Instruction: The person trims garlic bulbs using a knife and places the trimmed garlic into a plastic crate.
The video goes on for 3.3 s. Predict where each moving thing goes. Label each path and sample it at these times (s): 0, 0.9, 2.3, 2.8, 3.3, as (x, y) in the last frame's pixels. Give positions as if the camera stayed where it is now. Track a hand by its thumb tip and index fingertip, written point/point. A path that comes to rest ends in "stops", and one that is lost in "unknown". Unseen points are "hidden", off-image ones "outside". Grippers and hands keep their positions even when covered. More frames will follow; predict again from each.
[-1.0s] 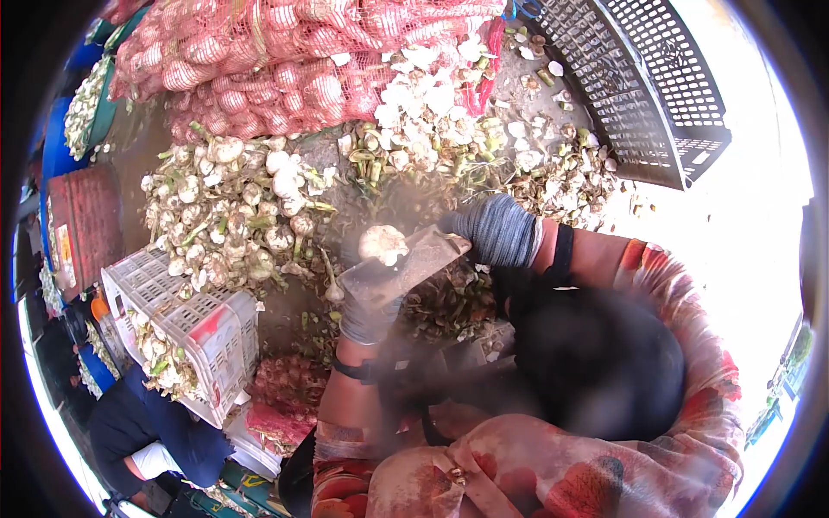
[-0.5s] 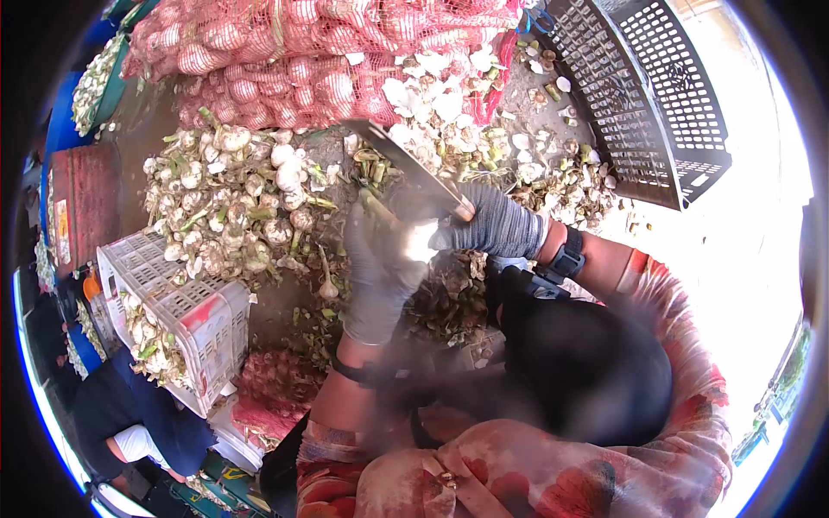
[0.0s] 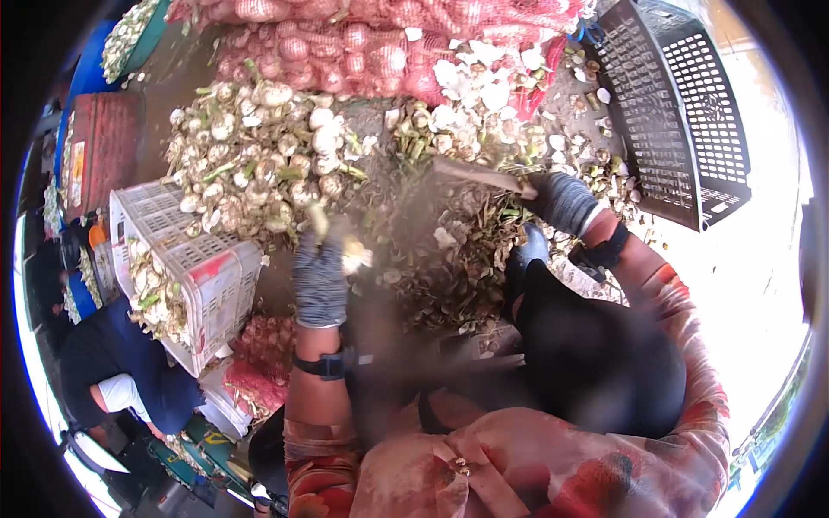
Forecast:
wide-bladed knife: (482, 177) (398, 242) (432, 248) (488, 152) (489, 177)
small garlic bulb with thin stem: (371, 255) (387, 260) (425, 217) (146, 294) hidden
left hand: (328, 228)/(327, 218) (397, 246)/(393, 235) (441, 248)/(444, 224) (152, 300)/(165, 269) (294, 178)/(285, 157)
right hand: (519, 198)/(528, 192) (456, 243)/(460, 223) (511, 243)/(483, 216) (515, 186)/(522, 174) (518, 205)/(528, 192)

